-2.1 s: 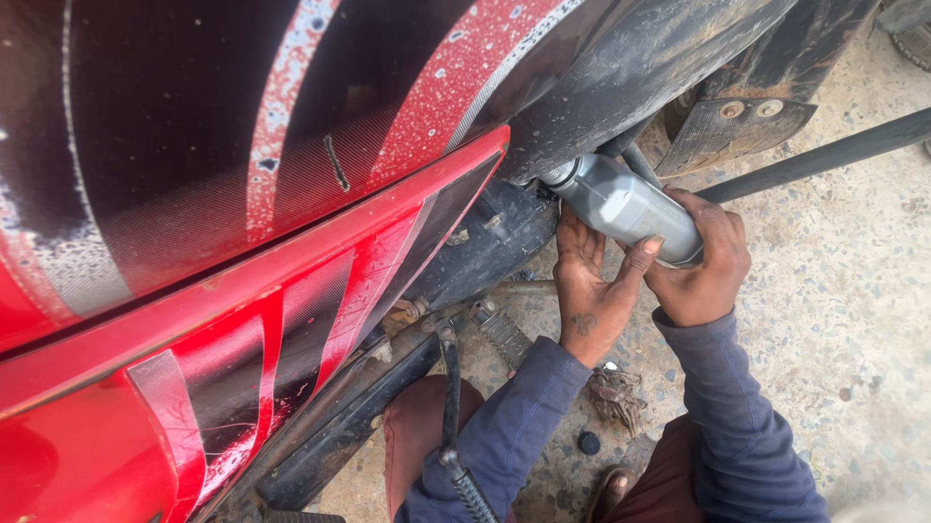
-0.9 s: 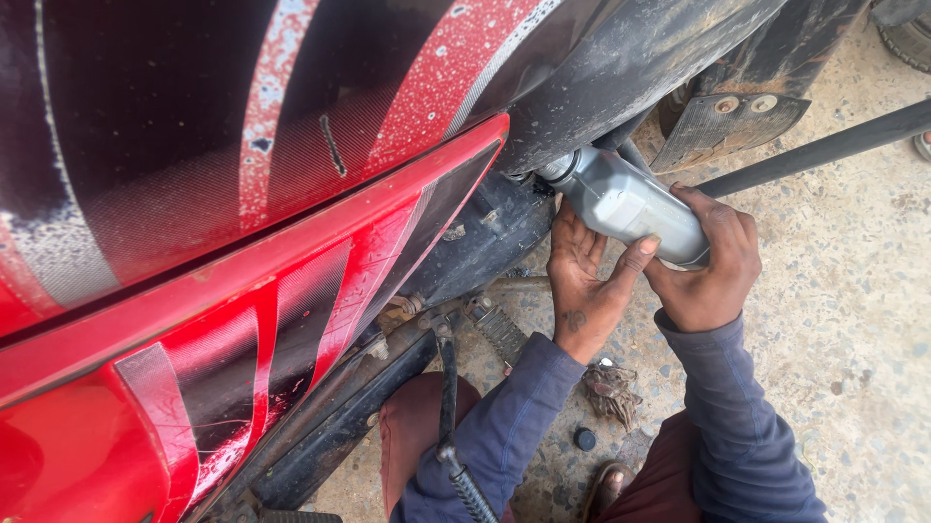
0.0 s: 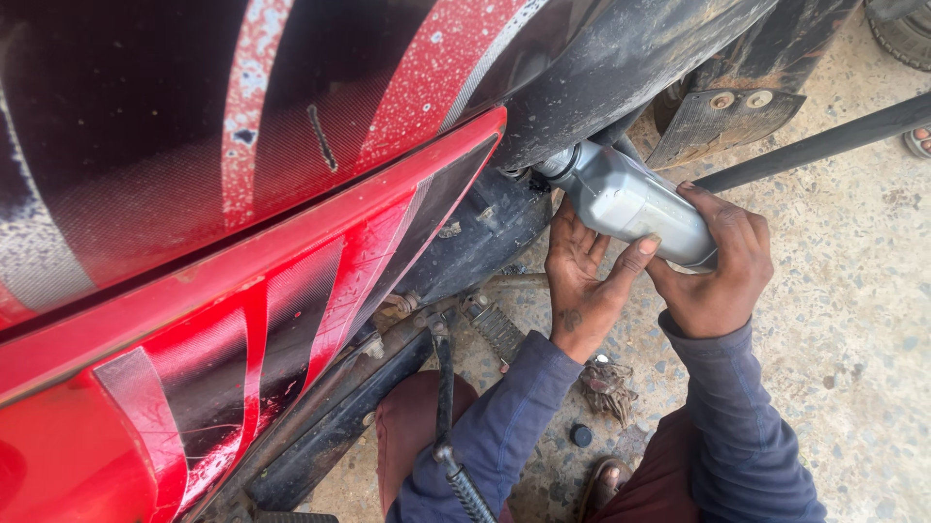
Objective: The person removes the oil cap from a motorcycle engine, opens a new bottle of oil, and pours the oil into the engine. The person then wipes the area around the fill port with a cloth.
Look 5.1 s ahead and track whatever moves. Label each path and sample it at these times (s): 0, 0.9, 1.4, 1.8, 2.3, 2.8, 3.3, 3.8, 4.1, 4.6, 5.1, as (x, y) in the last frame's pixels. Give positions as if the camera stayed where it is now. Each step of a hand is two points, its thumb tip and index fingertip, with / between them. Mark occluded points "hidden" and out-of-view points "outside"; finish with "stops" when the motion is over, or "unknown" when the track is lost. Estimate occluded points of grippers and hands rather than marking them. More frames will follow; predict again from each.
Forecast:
silver plastic oil bottle: (633, 202) (638, 203) (641, 204) (644, 204) (647, 205) (648, 205) (649, 206) stops
left hand: (653, 252)/(593, 182) (655, 255)/(596, 184) (655, 257)/(597, 185) (655, 258)/(601, 184) (657, 259)/(606, 186) (658, 260)/(611, 192) (658, 261)/(616, 193) stops
right hand: (643, 242)/(683, 200) (647, 245)/(690, 204) (651, 247)/(695, 203) (654, 247)/(698, 204) (661, 250)/(702, 203) (673, 254)/(705, 205) (676, 257)/(707, 196) (678, 256)/(710, 197) (679, 259)/(710, 197) stops

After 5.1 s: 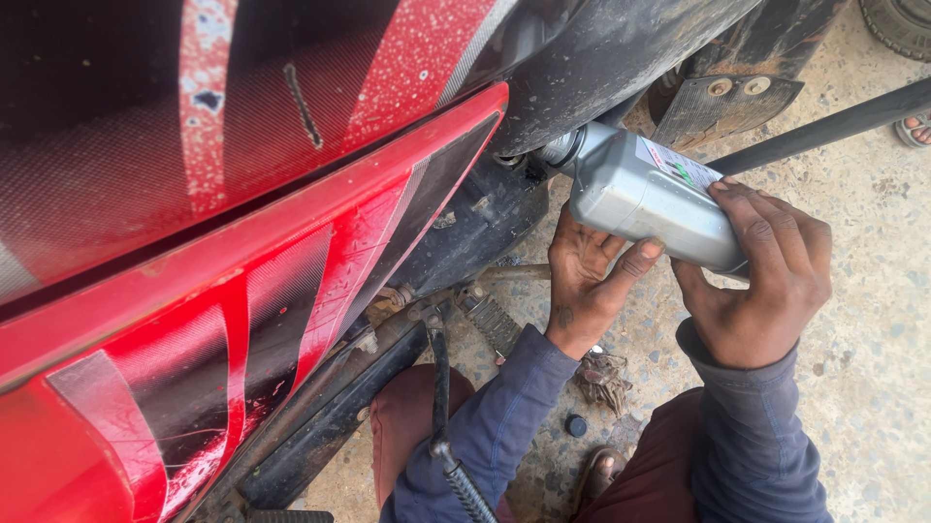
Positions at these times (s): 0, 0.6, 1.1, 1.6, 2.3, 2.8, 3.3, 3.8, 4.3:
right hand: (684, 251)/(715, 190) (684, 251)/(717, 192) (690, 248)/(722, 199) (690, 247)/(726, 199) (693, 247)/(726, 201) (695, 248)/(729, 201) stops

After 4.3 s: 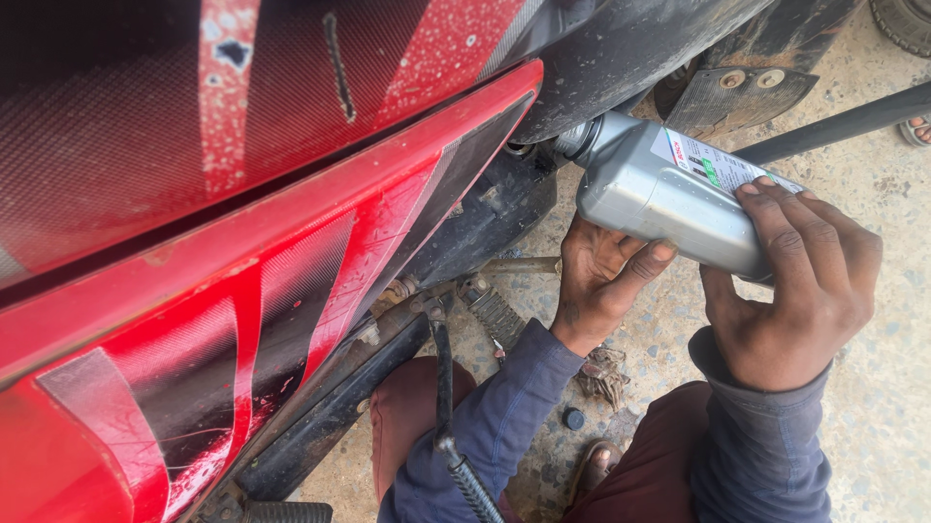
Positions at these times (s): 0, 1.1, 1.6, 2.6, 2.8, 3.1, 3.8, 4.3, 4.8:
right hand: (715, 245)/(749, 202) (725, 249)/(749, 206) (731, 253)/(752, 213) (735, 252)/(754, 216) (735, 253)/(755, 217) (739, 258)/(755, 217) stops

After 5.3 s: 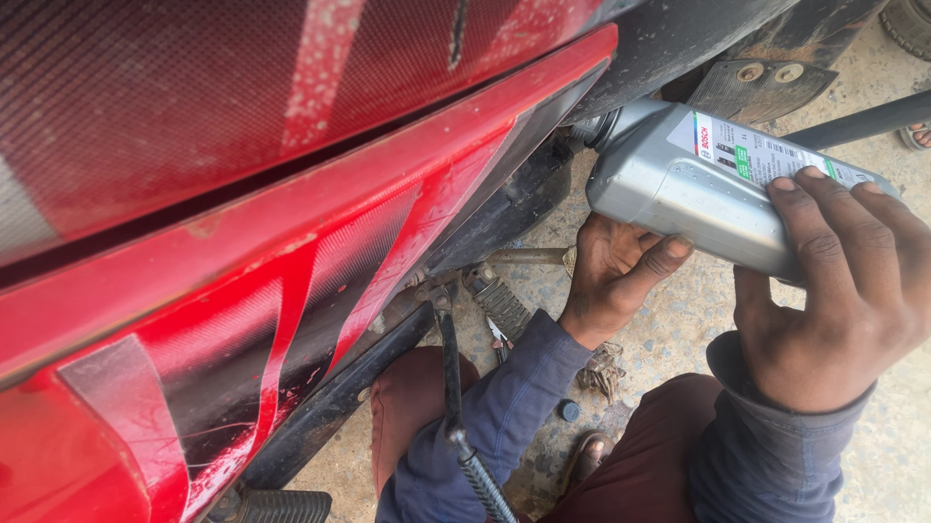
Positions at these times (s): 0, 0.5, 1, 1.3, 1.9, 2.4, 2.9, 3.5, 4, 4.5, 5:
silver plastic oil bottle: (713, 187) (713, 186) (712, 182) (713, 179) (710, 175) (710, 171) (703, 160) (681, 155) (690, 166) (698, 161) (684, 150)
left hand: (683, 253)/(666, 190) (682, 252)/(668, 188) (680, 245)/(673, 191) (680, 241)/(672, 189) (678, 236)/(673, 185) (676, 226)/(669, 186) (658, 215)/(654, 169) (684, 233)/(645, 157) (671, 296)/(637, 209) (629, 254)/(577, 150) (642, 251)/(588, 134)
right hand: (766, 257)/(784, 213) (766, 261)/(783, 211) (762, 260)/(776, 204) (755, 256)/(775, 201) (764, 255)/(770, 195) (752, 239)/(763, 180) (747, 221)/(745, 159) (737, 206)/(744, 140) (759, 194)/(752, 132) (776, 194)/(753, 134) (787, 199)/(758, 142)

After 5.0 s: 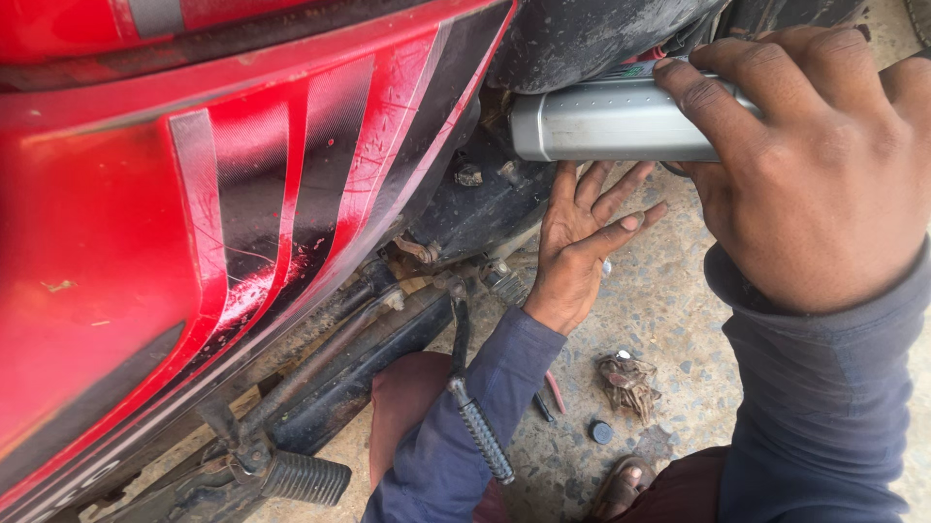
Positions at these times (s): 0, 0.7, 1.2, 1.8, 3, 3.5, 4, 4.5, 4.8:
silver plastic oil bottle: (647, 116) (661, 112) (658, 115) (659, 112) (681, 103) (686, 105) stops
left hand: (635, 226)/(582, 128) (627, 217)/(583, 133) (620, 218)/(580, 134) (620, 216)/(583, 132) (611, 214)/(578, 126) stops
right hand: (747, 153)/(704, 99) (722, 162)/(697, 101) (714, 165)/(696, 98) (726, 169)/(706, 98) (730, 146)/(770, 48) (736, 152)/(773, 55) (737, 155)/(778, 57) (739, 151)/(781, 60) (741, 154)/(786, 70)

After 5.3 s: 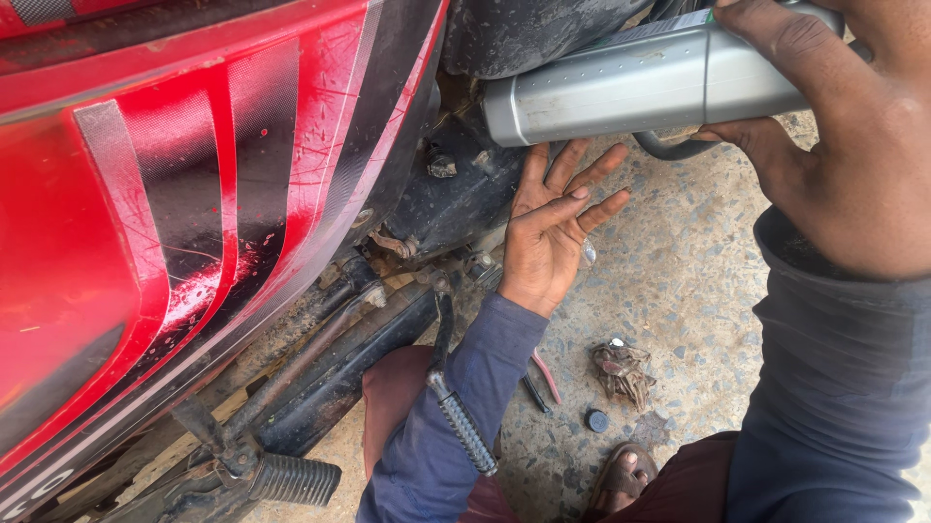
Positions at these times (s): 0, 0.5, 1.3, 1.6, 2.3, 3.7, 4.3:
right hand: (709, 135)/(746, 40) (716, 133)/(757, 38) (726, 122)/(739, 13) (721, 132)/(742, 19) (738, 137)/(768, 10) (740, 130)/(764, 5) (732, 132)/(761, 9)

